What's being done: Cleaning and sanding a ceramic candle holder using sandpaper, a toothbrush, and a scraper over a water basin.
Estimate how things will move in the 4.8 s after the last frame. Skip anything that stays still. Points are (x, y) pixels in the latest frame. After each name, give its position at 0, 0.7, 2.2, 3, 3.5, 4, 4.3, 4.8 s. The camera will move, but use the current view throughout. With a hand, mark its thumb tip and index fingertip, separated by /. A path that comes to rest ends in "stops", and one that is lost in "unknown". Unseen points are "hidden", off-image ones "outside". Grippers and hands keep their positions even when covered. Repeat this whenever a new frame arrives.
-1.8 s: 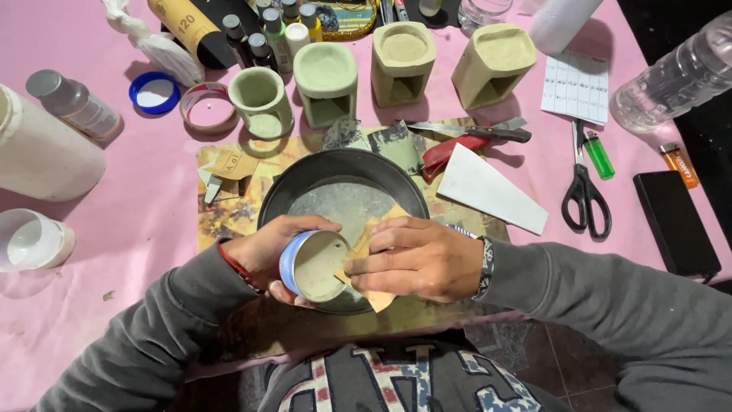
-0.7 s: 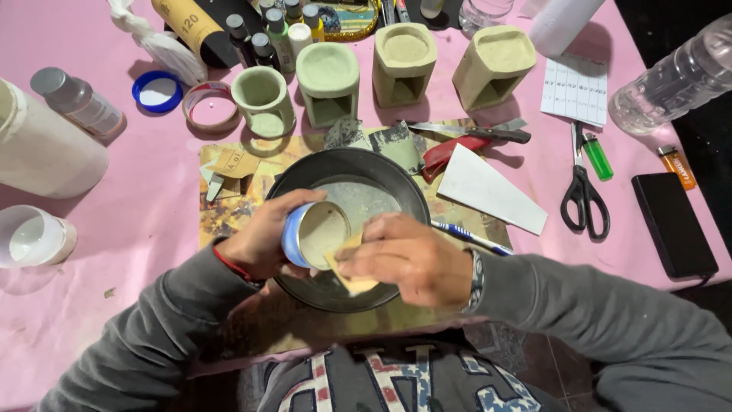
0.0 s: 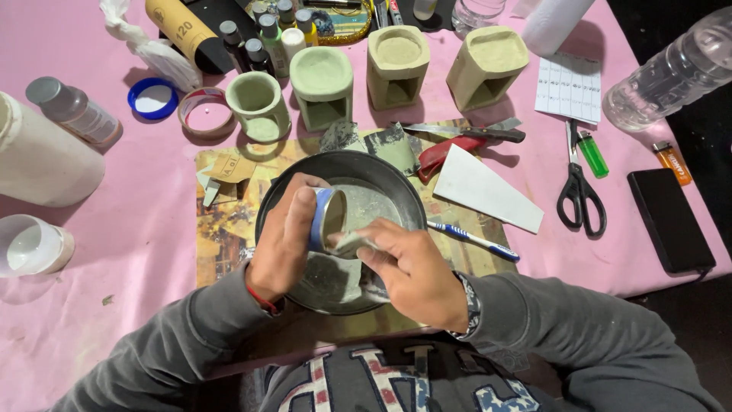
small blue tin can with cement filling: (327, 220) (306, 216) (318, 238) (323, 232) (323, 230) (319, 219) (324, 200) (316, 190)
worn sandpaper piece with tan backing: (352, 243) (374, 225) (411, 125) stops
blue and white toothbrush: (469, 238) (469, 238) (465, 234) (380, 217) (382, 205) (384, 206) (374, 193) (381, 178)
left hand: (301, 190)/(326, 196) (316, 217)/(308, 188) (344, 281)/(323, 209) (344, 267)/(324, 199) (336, 258)/(320, 193) (330, 244)/(321, 184) (334, 228)/(334, 166) (327, 221)/(322, 153)
right hand: (362, 255)/(334, 241) (395, 229)/(367, 217) (475, 248)/(472, 231) (392, 234)/(387, 226) (406, 219)/(399, 212) (402, 204)/(395, 193) (391, 203)/(386, 193) (393, 198)/(388, 190)

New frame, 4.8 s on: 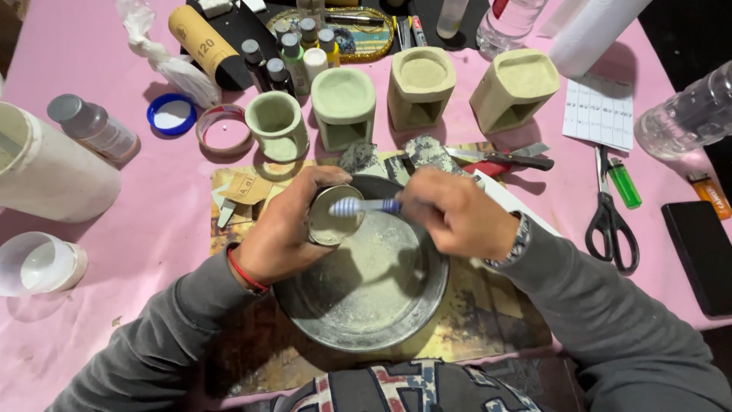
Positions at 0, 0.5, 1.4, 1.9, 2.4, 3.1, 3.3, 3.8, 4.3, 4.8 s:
small blue tin can with cement filling: (334, 215) (341, 221) (339, 220) (336, 221) (326, 220) (333, 244) (335, 247) (339, 255) (342, 261) (343, 263)
blue and white toothbrush: (399, 206) (397, 205) (401, 213) (405, 211) (405, 213) (409, 227) (411, 220) (409, 219) (405, 216) (410, 225)
left hand: (343, 245)/(342, 180) (327, 224)/(355, 196) (333, 220)/(350, 189) (338, 232)/(343, 184) (340, 249)/(323, 183) (347, 284)/(324, 209) (342, 288)/(330, 213) (341, 297)/(334, 222) (346, 304)/(346, 235) (347, 304)/(348, 239)
right hand: (409, 224)/(405, 216) (427, 210)/(414, 200) (423, 211)/(419, 204) (428, 211)/(425, 204) (428, 211)/(425, 207) (445, 221)/(425, 218) (447, 220)/(428, 214) (432, 214)/(423, 210) (422, 221)/(417, 214) (436, 225)/(421, 219)

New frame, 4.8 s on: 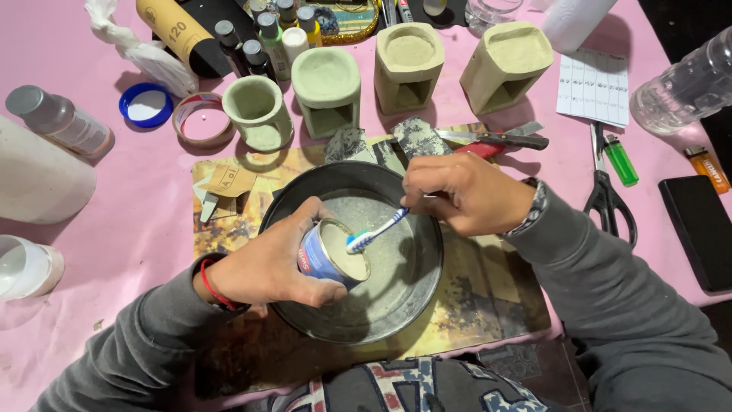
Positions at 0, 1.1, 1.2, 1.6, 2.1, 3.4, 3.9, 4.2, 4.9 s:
small blue tin can with cement filling: (334, 254) (336, 260) (337, 260) (330, 256) (322, 240) (321, 238) (324, 244) (322, 237) (334, 246)
blue and white toothbrush: (403, 213) (403, 207) (404, 206) (399, 199) (406, 216) (406, 214) (401, 202) (400, 207) (424, 185)
left hand: (339, 297)/(339, 230) (327, 265)/(348, 226) (329, 266)/(350, 226) (319, 239)/(354, 242) (309, 207)/(341, 227) (308, 205)/(341, 232) (312, 206)/(334, 252) (309, 198)/(335, 249) (347, 282)/(322, 225)
right hand: (429, 211)/(413, 206) (418, 204)/(416, 195) (418, 205)/(416, 198) (434, 194)/(417, 191) (426, 220)/(419, 208) (438, 204)/(421, 192) (442, 211)/(422, 198) (442, 217)/(419, 204) (447, 199)/(432, 181)

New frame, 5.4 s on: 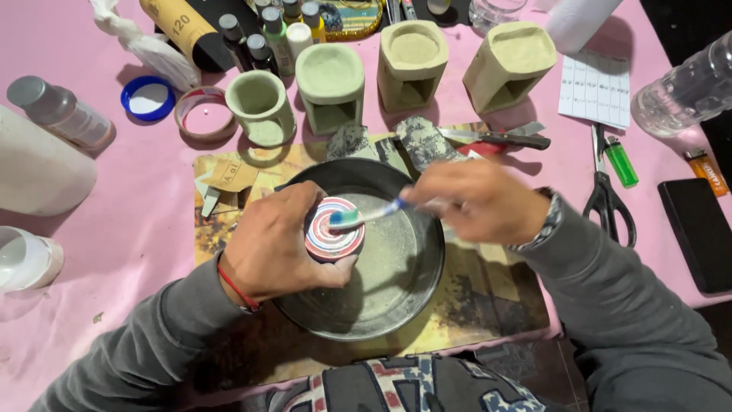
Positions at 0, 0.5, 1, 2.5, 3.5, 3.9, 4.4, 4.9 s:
small blue tin can with cement filling: (334, 230) (335, 232) (333, 228) (326, 216) (319, 212) (321, 212) stops
blue and white toothbrush: (399, 205) (398, 205) (407, 189) (391, 206) (390, 215) (393, 202) (390, 226) (388, 226)
left hand: (349, 258)/(322, 210) (347, 262)/(319, 215) (344, 250)/(329, 215) (302, 178)/(342, 211) (294, 174)/(333, 206) (295, 180)/(335, 192) (306, 195)/(337, 204) (307, 192)/(330, 203)
right hand: (431, 190)/(420, 181) (425, 218)/(405, 207) (427, 202)/(415, 189) (403, 224)/(402, 219) (405, 210)/(410, 204) (407, 207)/(419, 199) (411, 227)/(401, 219) (408, 232)/(405, 224)

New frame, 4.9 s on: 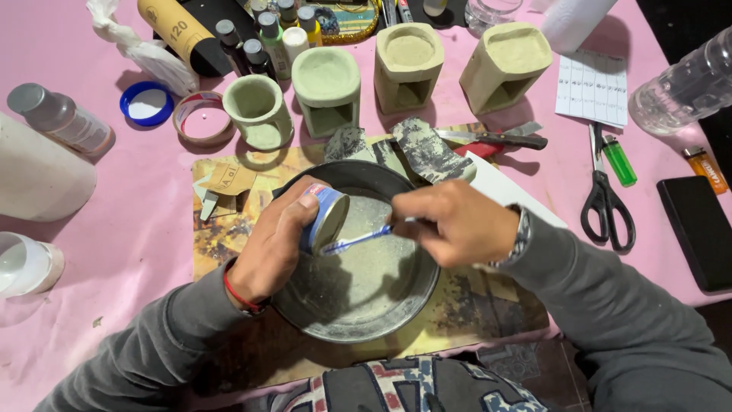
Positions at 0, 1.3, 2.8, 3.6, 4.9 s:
small blue tin can with cement filling: (325, 221) (325, 224) (328, 235) (328, 245) (326, 228)
blue and white toothbrush: (388, 230) (393, 230) (405, 212) (410, 212) (411, 192)
left hand: (307, 197)/(331, 208) (302, 191)/(328, 222) (318, 197)/(328, 253) (323, 203)/(333, 253) (304, 194)/(343, 223)
right hand: (408, 237)/(404, 229) (410, 237)/(411, 230) (422, 219)/(419, 211) (425, 214)/(419, 205) (422, 199)/(426, 189)

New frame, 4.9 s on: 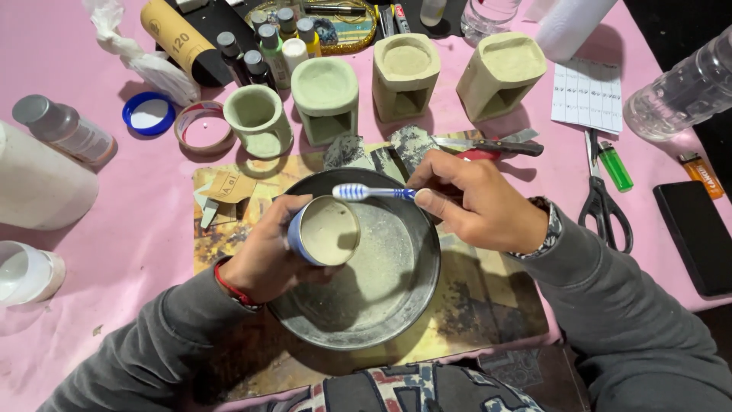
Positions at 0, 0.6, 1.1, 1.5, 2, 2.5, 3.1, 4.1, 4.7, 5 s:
small blue tin can with cement filling: (324, 231) (326, 214) (314, 219) (313, 226) (310, 221) (309, 220) (313, 223) (310, 218) (313, 225) (313, 224)
blue and white toothbrush: (408, 195) (383, 236) (388, 238) (389, 233) (383, 239) (385, 231) (389, 199) (379, 221) (372, 235) (368, 243)
left hand: (302, 197)/(340, 226) (332, 270)/(338, 178) (325, 242)/(313, 181) (323, 256)/(311, 185) (321, 245)/(303, 184) (321, 239)/(301, 182) (325, 248)/(309, 187) (332, 238)/(296, 181) (339, 244)/(300, 188) (342, 240)/(295, 187)
right hand: (419, 202)/(423, 191) (400, 243)/(381, 231) (408, 244)/(396, 232) (421, 228)/(415, 228) (403, 241)/(403, 237) (408, 241)/(402, 238) (428, 203)/(404, 195) (408, 232)/(391, 220) (409, 241)/(386, 227) (398, 248)/(386, 240)

